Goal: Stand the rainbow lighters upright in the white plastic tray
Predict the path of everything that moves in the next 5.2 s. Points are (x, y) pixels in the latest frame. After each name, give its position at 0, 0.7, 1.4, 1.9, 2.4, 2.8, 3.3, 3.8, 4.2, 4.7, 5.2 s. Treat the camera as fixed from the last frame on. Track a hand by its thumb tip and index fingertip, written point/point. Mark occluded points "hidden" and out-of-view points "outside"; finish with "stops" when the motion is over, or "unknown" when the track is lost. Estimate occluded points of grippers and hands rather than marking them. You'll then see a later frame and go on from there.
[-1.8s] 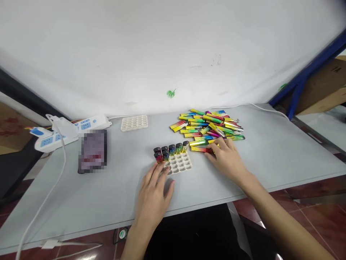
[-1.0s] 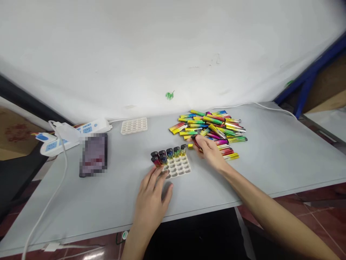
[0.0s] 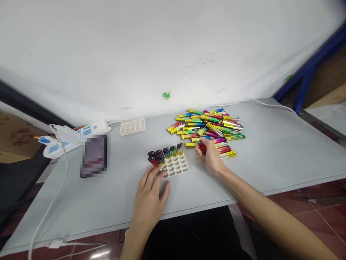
red and gold lighter: (202, 147) (198, 147) (167, 160) (167, 158) stops
green and gold lighter: (191, 144) (191, 144) (191, 144) (191, 144) (195, 144) (198, 136) (205, 146) (205, 148) (194, 152) (175, 157) (174, 155)
right hand: (199, 137)/(202, 155) (199, 136)/(193, 151) (168, 163)/(167, 157) (172, 162)/(170, 152) (202, 149)/(202, 145) (201, 135)/(204, 136) (204, 138)/(205, 154) (205, 138)/(205, 156) (189, 153)/(189, 151) (174, 160)/(175, 154) (200, 153)/(203, 154)

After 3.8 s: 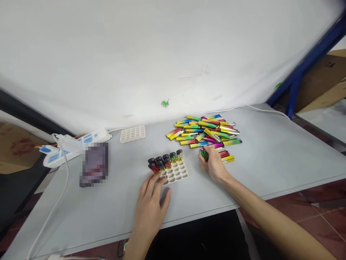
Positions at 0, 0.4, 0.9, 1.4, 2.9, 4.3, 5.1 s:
green and gold lighter: (204, 154) (194, 157) (175, 163) stops
red and gold lighter: (224, 155) (224, 155) (224, 155) hidden (217, 157) (201, 149) (195, 148)
right hand: (204, 143)/(205, 161) (189, 159)/(189, 157) (174, 166)/(176, 160) (199, 159)/(203, 159) (222, 156)/(221, 156) (192, 147)/(203, 155) unknown

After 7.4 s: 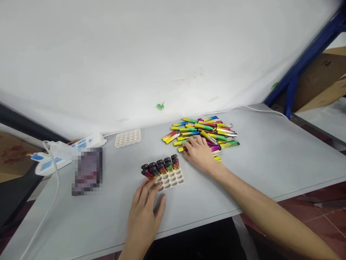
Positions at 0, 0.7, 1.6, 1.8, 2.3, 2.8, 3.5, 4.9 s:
red and gold lighter: (194, 142) (197, 136) (196, 142) (201, 146) (201, 145) (198, 145) (152, 181) (144, 179)
left hand: (162, 196)/(161, 185) (161, 197)/(161, 185) (161, 196)/(162, 185) (161, 197)/(161, 185) (161, 197)/(161, 186) (154, 193)/(154, 187) (155, 197)/(155, 189) (154, 196)/(153, 187)
right hand: (185, 149)/(185, 148) (195, 140)/(193, 132) (195, 135)/(193, 145) (199, 133)/(202, 152) (199, 134)/(203, 152) (199, 135)/(196, 150) (151, 184)/(151, 178) (151, 183)/(148, 183)

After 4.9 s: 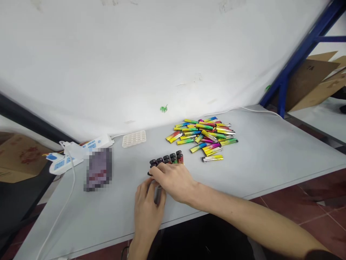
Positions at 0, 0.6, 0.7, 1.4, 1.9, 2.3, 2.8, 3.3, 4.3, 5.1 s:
silver and gold lighter: (212, 158) (212, 158) (212, 158) (208, 156) (190, 146) (194, 150) (197, 149) (197, 150) (180, 164) (164, 173)
right hand: (159, 177)/(156, 177) (170, 174)/(169, 171) (187, 166)/(186, 165) (204, 159)/(205, 154) (185, 146)/(186, 149) (193, 140)/(191, 151) (197, 140)/(200, 157) (196, 140)/(199, 157) (182, 167)/(182, 161) (164, 173)/(164, 170)

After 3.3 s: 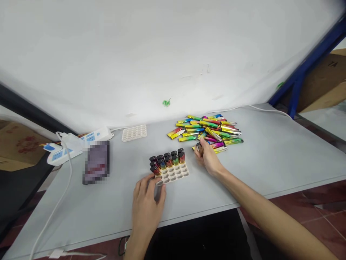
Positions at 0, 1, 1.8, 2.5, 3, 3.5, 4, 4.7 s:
silver and gold lighter: (200, 149) (181, 163) (163, 171) (163, 168) stops
silver and gold lighter: (213, 134) (213, 134) (213, 134) (213, 134) (212, 134) (206, 130) (210, 140) (213, 139)
right hand: (199, 137)/(202, 156) (183, 166)/(184, 159) (164, 171)/(164, 168) (180, 158)/(178, 157) (210, 134)/(211, 130) (207, 133)/(205, 124) (206, 132)/(206, 137) (211, 132)/(216, 146)

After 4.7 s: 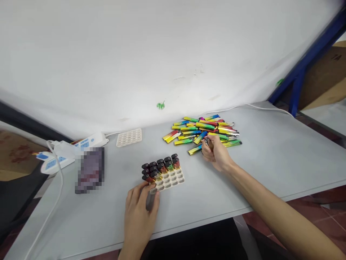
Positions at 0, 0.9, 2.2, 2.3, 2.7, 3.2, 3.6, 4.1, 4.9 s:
silver and gold lighter: (208, 143) (209, 143) (163, 174) stops
magenta and gold lighter: (211, 150) (211, 150) (211, 150) (211, 150) (211, 150) (211, 150) (211, 150) (211, 147) (198, 141)
right hand: (206, 135)/(211, 150) (208, 131)/(208, 150) (160, 178)/(165, 176) (160, 178)/(166, 177) (201, 158)/(201, 156) (222, 155)/(219, 148) (218, 146)/(215, 144) (217, 145)/(218, 144) (193, 140)/(191, 135)

